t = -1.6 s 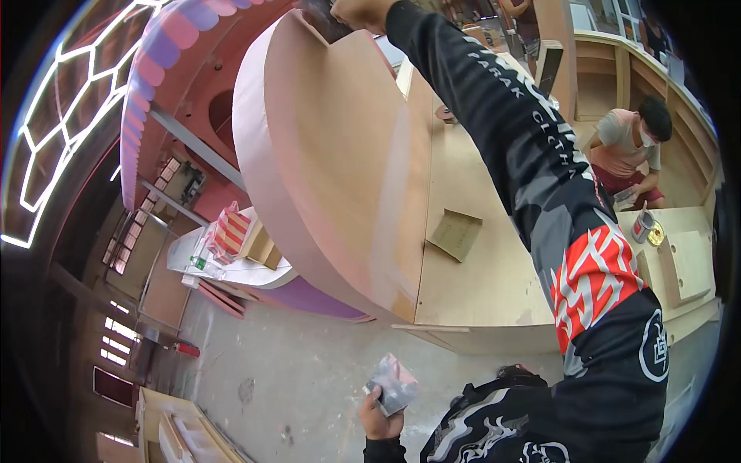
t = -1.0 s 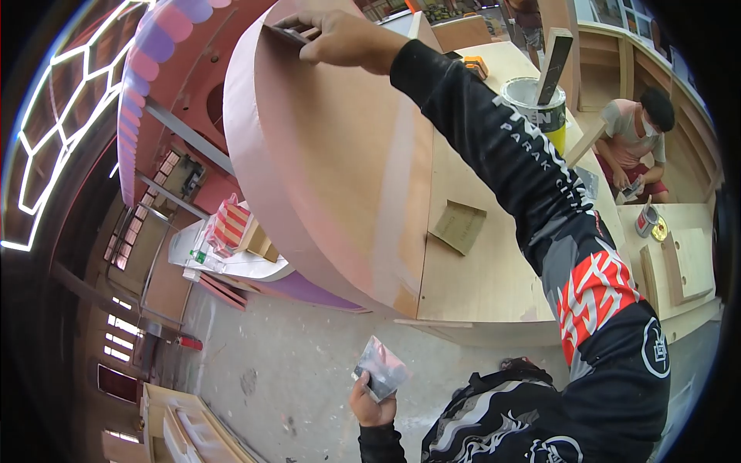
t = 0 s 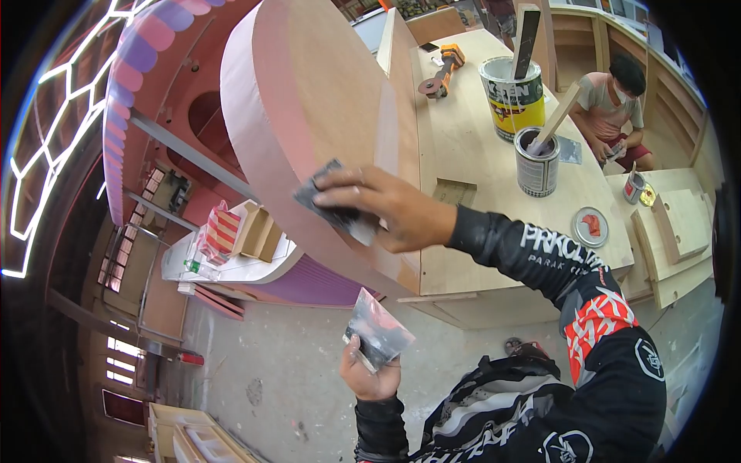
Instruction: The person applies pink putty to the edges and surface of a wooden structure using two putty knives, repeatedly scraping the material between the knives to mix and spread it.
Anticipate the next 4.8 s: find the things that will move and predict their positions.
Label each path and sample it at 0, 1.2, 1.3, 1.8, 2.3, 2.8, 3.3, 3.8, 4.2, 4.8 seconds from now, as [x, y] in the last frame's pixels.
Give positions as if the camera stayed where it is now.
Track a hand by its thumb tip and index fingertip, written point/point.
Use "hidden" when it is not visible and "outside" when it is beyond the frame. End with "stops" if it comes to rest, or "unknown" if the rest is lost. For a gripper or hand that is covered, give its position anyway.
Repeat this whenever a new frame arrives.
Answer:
metal putty knife with pale grip edge: [336, 203] [270, 28] [275, 50] [346, 219] [438, 295] [392, 65] outside [280, 1] [272, 36] [326, 137]
metal putty knife with dark base: [377, 331] [386, 347] [386, 343] [375, 336] [360, 343] [402, 335] [392, 352] [393, 340] [395, 335] [375, 324]
left hand: [353, 339]/[361, 319] [369, 353]/[375, 335] [369, 350]/[374, 332] [354, 343]/[360, 325] [347, 352]/[358, 326] [404, 358]/[401, 325] [395, 363]/[386, 343] [396, 353]/[387, 334] [399, 346]/[388, 328] [343, 334]/[353, 312]
right hand: [362, 229]/[326, 203] [292, 46]/[261, 26] [301, 67]/[263, 42] [373, 246]/[332, 219] [472, 310]/[436, 297] [411, 60]/[398, 56] outside [291, 13]/[273, 5] [291, 57]/[264, 29] [357, 150]/[310, 134]

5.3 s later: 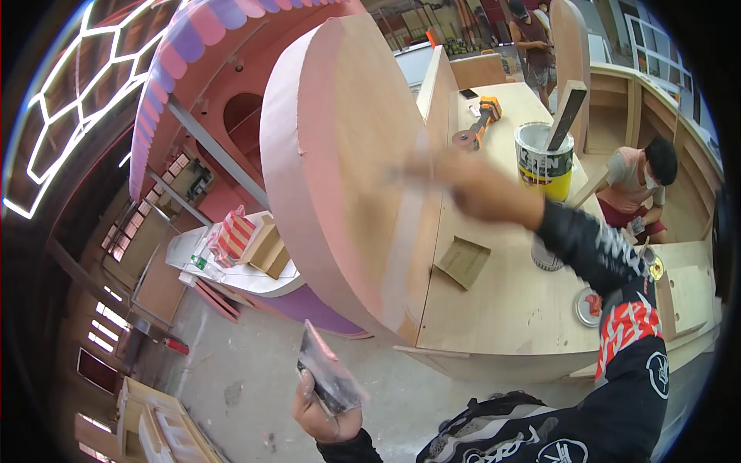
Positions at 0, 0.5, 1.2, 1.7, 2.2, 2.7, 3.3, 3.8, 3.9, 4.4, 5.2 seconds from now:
metal putty knife with pale grip edge: [415, 176] [338, 11] [316, 69] [351, 259] [334, 56] [313, 123] [394, 265] [310, 35] [311, 27] [362, 279] [342, 36]
metal putty knife with dark base: [329, 370] [394, 380] [397, 377] [383, 371] [350, 361] [370, 361] [311, 377] [388, 368] [382, 369] [378, 370] [368, 378]
left hand: [305, 378]/[314, 358] [373, 383]/[380, 369] [376, 379]/[385, 363] [355, 373]/[368, 351] [318, 369]/[328, 346] [342, 365]/[354, 345] [294, 377]/[305, 353] [362, 373]/[371, 358] [360, 375]/[368, 360] [348, 369]/[355, 346] [349, 383]/[356, 366]
right hand: [460, 188]/[402, 180] [351, 7]/[334, 8] [354, 47]/[316, 62] [399, 278]/[348, 289] [385, 62]/[339, 65] [343, 116]/[299, 135] [445, 267]/[378, 283] [340, 17]/[312, 33] [346, 16]/[312, 32] [418, 264]/[364, 288] [365, 54]/[339, 28]

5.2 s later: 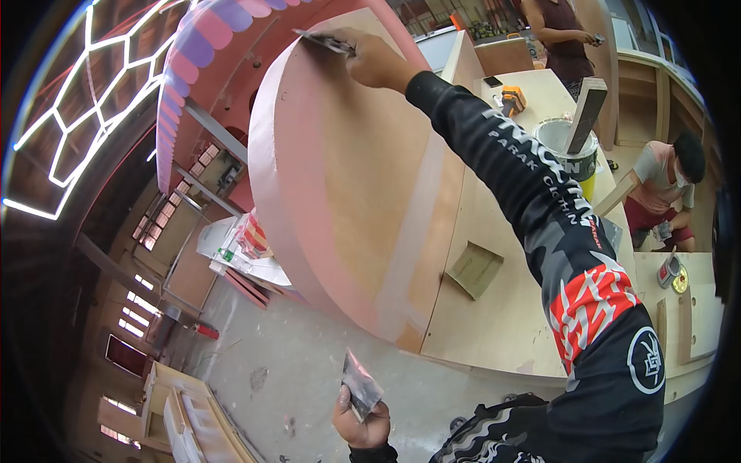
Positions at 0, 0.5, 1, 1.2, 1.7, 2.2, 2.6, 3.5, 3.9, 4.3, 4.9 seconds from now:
metal putty knife with pale grip edge: [325, 43] [340, 142] [323, 192] [359, 284] [384, 67] [322, 108] [353, 284] [472, 373] [441, 374] [441, 345] [325, 76]
metal putty knife with dark base: [360, 385] [365, 380] [365, 377] [366, 373] [330, 386] [367, 385] [361, 382] [412, 388] [396, 387] [362, 376] [396, 403]
left hand: [342, 389]/[350, 374] [345, 385]/[353, 367] [344, 382]/[351, 363] [346, 377]/[352, 360] [303, 393]/[310, 368] [348, 388]/[355, 376] [340, 387]/[348, 371] [423, 407]/[426, 398] [369, 383]/[384, 367] [325, 376]/[336, 364] [372, 406]/[381, 393]
right hand: [353, 60]/[321, 35] [368, 134]/[323, 138] [361, 199]/[310, 187] [393, 289]/[345, 295] [400, 93]/[372, 71] [345, 128]/[313, 97] [379, 304]/[336, 282] [494, 359]/[456, 349] [476, 387]/[429, 390] [465, 354]/[429, 364] [357, 90]/[316, 79]

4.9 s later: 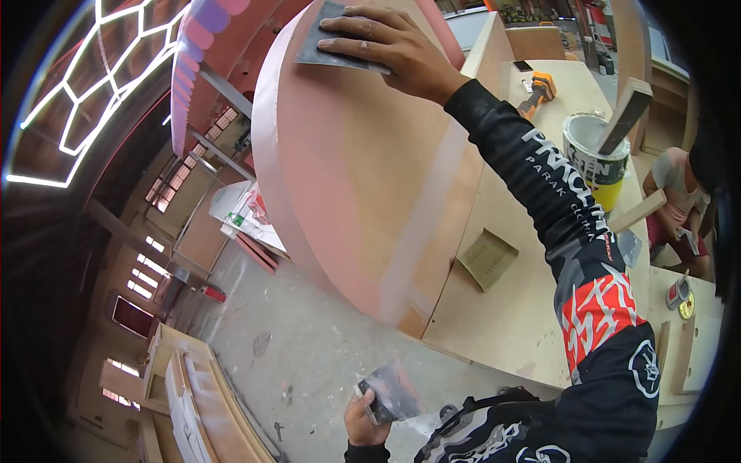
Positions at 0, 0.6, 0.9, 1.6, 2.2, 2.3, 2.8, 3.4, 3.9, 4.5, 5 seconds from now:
metal putty knife with pale grip edge: [338, 39] [325, 26] [344, 24] [331, 62] [339, 112] [310, 117] [327, 24] [372, 344] [315, 106] [349, 173] [291, 18]
metal putty knife with dark base: [390, 392] [390, 384] [392, 382] [392, 378] [390, 383] [392, 383] [396, 385] [305, 402] [354, 368] [277, 396] [375, 376]
left hand: [365, 393]/[377, 380] [369, 386]/[379, 371] [370, 383]/[380, 368] [372, 380]/[383, 364] [373, 383]/[380, 373] [371, 385]/[382, 372] [374, 387]/[385, 373] [276, 399]/[282, 369] [328, 369]/[337, 351] [264, 405]/[262, 373] [356, 381]/[366, 363]
right hand: [375, 56]/[326, 42] [357, 39]/[318, 23] [360, 43]/[324, 22] [356, 84]/[314, 71] [358, 131]/[319, 130] [349, 144]/[309, 140] [357, 47]/[322, 17] [410, 359]/[363, 366] [343, 123]/[303, 93] [419, 186]/[349, 189] outside/[296, 11]

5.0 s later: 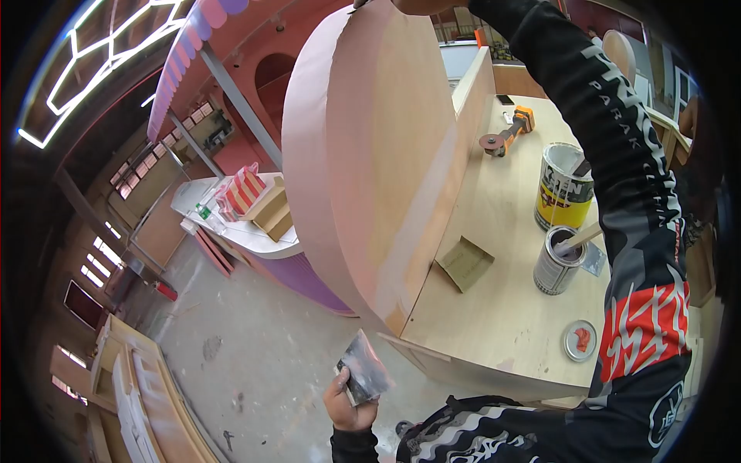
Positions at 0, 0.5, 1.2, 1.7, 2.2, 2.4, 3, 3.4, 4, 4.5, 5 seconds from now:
metal putty knife with pale grip edge: [359, 6] [350, 44] [361, 353] [364, 256] [367, 168] [391, 356] [414, 15] [381, 59] [382, 112] [378, 120] [424, 358]
metal putty knife with dark base: [364, 368] [371, 370] hidden hidden [366, 359] [343, 357] [349, 373] [345, 369] [346, 366] [348, 366] [311, 373]
left hand: [343, 373]/[353, 355] [348, 371]/[360, 355] [341, 368]/[360, 341] unknown
right hand: outside/[363, 2] [394, 28]/[353, 39] [419, 381]/[368, 386] unknown

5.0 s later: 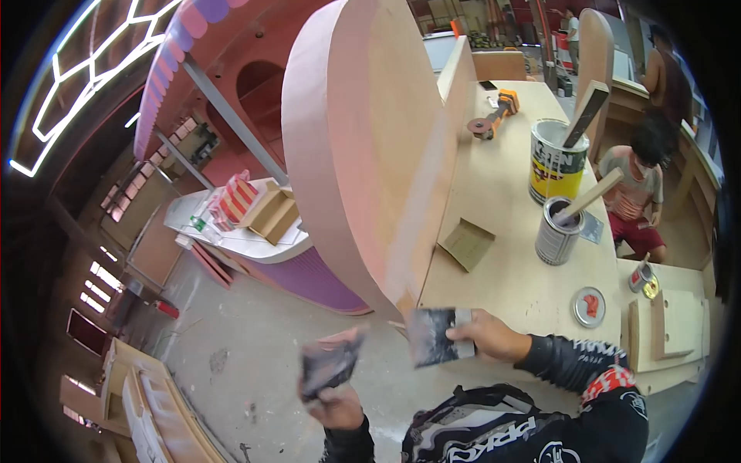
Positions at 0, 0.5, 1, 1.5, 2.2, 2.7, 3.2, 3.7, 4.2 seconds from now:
metal putty knife with pale grip edge: [441, 336] [364, 387] [391, 397] [395, 254] [412, 283] [427, 256] [411, 305] [412, 383] [396, 308]
metal putty knife with dark base: [330, 363] [350, 381] [360, 378] [377, 387] [377, 371] [337, 365] [357, 372] [376, 380] [353, 393]
left hand: [327, 383]/[308, 356] [343, 372]/[354, 360] [349, 395]/[359, 388] [369, 397]/[379, 381] [372, 382]/[374, 366] [320, 364]/[334, 349] [339, 371]/[353, 361] [367, 400]/[373, 386] [349, 402]/[357, 384]
right hand: [451, 336]/[428, 321] [396, 406]/[362, 392] [412, 388]/[395, 372] [410, 270]/[387, 256] [420, 303]/[402, 291] [440, 273]/[414, 246] [420, 319]/[400, 304] [429, 381]/[422, 365] [408, 318]/[397, 297]

